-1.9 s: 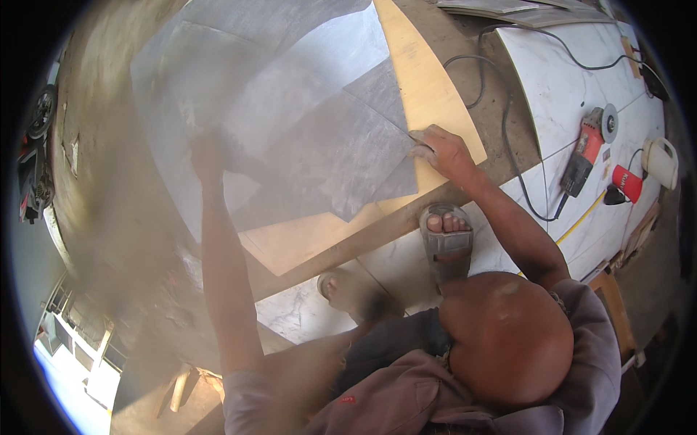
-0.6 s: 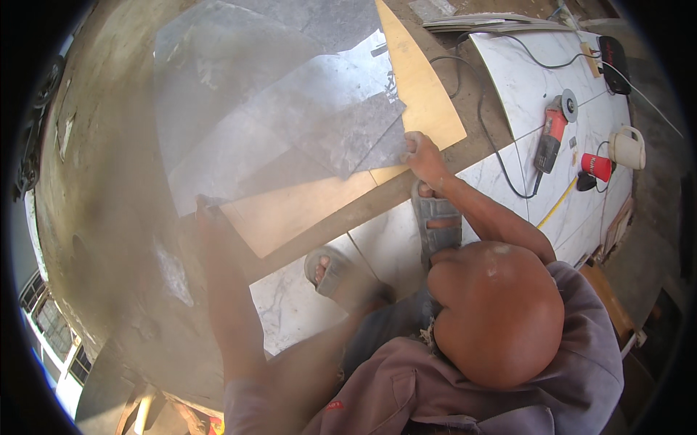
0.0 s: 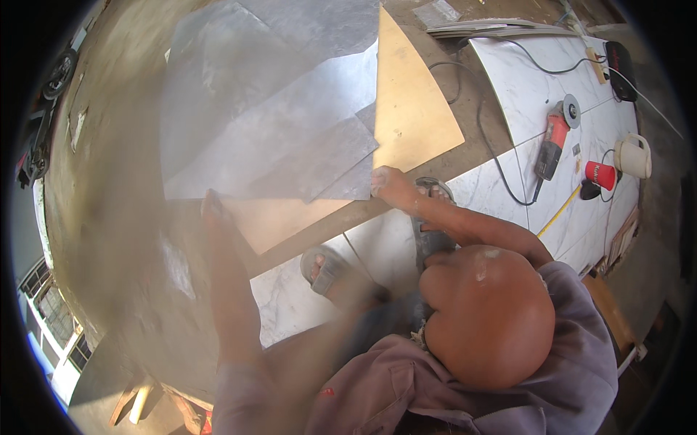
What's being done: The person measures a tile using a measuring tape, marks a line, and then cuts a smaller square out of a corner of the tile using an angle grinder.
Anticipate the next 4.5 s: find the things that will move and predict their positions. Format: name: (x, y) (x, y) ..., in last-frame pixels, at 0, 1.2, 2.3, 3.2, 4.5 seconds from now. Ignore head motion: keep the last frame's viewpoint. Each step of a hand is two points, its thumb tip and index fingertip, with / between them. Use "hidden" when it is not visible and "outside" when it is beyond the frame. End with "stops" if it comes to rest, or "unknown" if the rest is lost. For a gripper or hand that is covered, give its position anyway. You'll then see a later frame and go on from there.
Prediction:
narrow grey tile piece: (278, 96) (285, 103) (252, 81) (262, 71) (264, 66)
left hand: (208, 192)/(212, 188) (273, 187)/(240, 138) (275, 183)/(244, 137) (274, 174)/(242, 125) (273, 171)/(241, 122)
right hand: (373, 189)/(372, 176) (372, 159)/(369, 142) (371, 154)/(368, 139) (371, 146)/(368, 130) (370, 143)/(369, 127)

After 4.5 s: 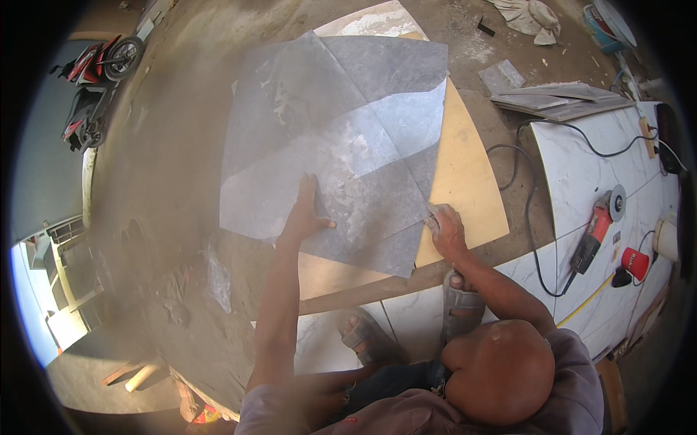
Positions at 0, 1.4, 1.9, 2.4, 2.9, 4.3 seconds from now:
narrow grey tile piece: (338, 141) (342, 160) (342, 160) (342, 157) (343, 154) (340, 146)
right hand: (427, 221)/(428, 205) (426, 213)/(431, 205) (426, 210)/(430, 204) (434, 209)/(433, 201) stops

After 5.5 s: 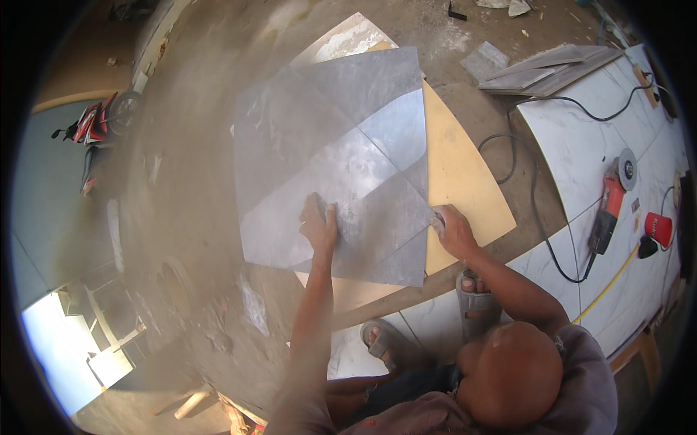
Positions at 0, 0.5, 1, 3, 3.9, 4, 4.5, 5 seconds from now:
narrow grey tile piece: (332, 161) (339, 169) stops
red and black angle grinder: (612, 201) (612, 201) (612, 201) (612, 201) (612, 201) (612, 201) (611, 186) (586, 211)
left hand: (333, 206)/(312, 194) (327, 205)/(311, 193) (329, 207)/(314, 196) (332, 214)/(318, 196) (332, 215)/(318, 195) (331, 218)/(316, 199) (322, 227)/(316, 222) (490, 256)/(483, 211)
right hand: (433, 220)/(436, 213) (437, 226)/(436, 212) (441, 227)/(437, 215) (445, 218)/(440, 209) (504, 336)/(472, 331) (513, 333)/(494, 325) (589, 202)/(616, 204) (567, 252)/(580, 219)

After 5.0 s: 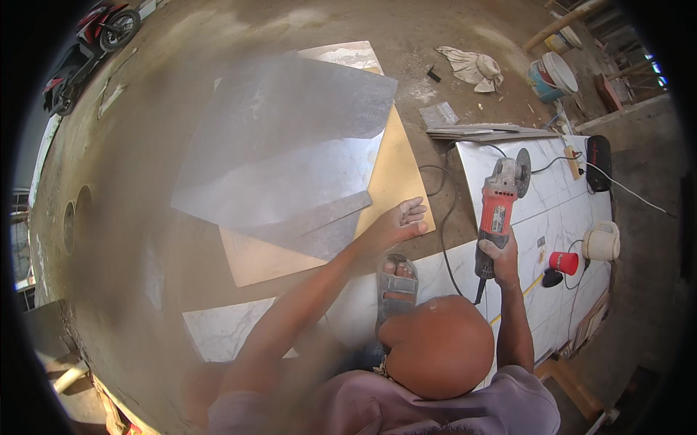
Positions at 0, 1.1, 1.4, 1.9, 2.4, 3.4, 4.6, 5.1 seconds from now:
narrow grey tile piece: (303, 146) (303, 146) (303, 146) (303, 146) (303, 146) (303, 146) (294, 132) (295, 132)
red and black angle grinder: (498, 213) (421, 203) (412, 205) (403, 201) (422, 214) (389, 191) (295, 72) (293, 71)
left hand: (422, 221)/(415, 199) (397, 189)/(427, 195) (389, 190)/(416, 193) (379, 186)/(406, 189) (400, 199)/(428, 203) (360, 173)/(394, 174) (314, 193)/(302, 153) unknown
right hand: (482, 241)/(492, 222) (419, 245)/(410, 231) (412, 246)/(406, 233) (404, 239)/(397, 230) (423, 252)/(417, 238) (391, 236)/(388, 208) (288, 89)/(293, 88) (285, 84)/(289, 86)

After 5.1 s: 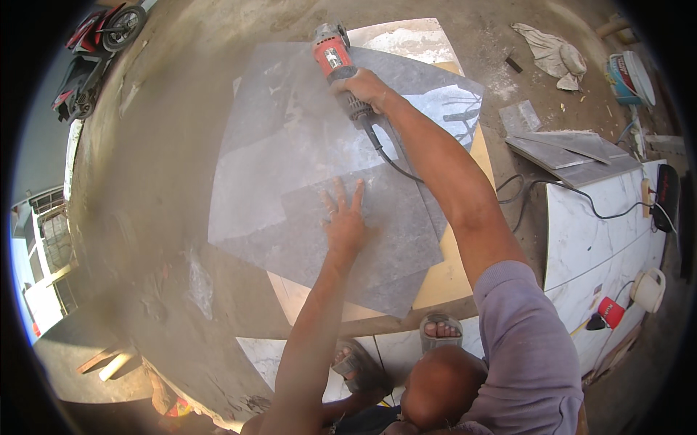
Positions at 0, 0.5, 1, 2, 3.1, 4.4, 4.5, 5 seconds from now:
red and black angle grinder: (339, 67) (337, 68) (337, 68) (340, 73) (344, 81) (352, 94) (353, 95) (357, 104)
right hand: (330, 89)/(336, 88) (330, 92)/(336, 90) (330, 93)/(336, 92) (334, 101)/(341, 100) (339, 111)/(346, 110) (349, 127)/(354, 123) (350, 128)/(355, 124) (354, 136)/(359, 132)

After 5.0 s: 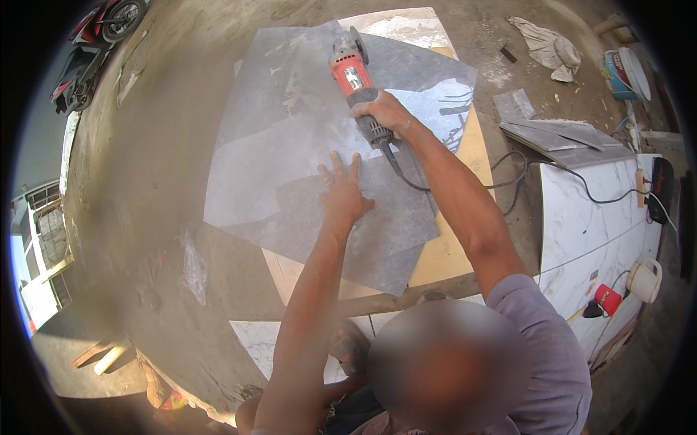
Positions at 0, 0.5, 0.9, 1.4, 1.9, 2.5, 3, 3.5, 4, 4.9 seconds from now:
red and black angle grinder: (355, 83) (358, 88) (359, 91) (363, 97) (365, 105) (371, 115) (375, 122) (377, 127) (380, 135) (386, 150)
right hand: (351, 113)/(356, 110) (354, 121)/(359, 117) (356, 125)/(360, 122) (360, 133)/(365, 128) (364, 141)/(368, 134) (369, 155)/(374, 141) (372, 162)/(379, 145) (376, 168)/(382, 151) (379, 176)/(386, 158) (386, 194)/(394, 169)

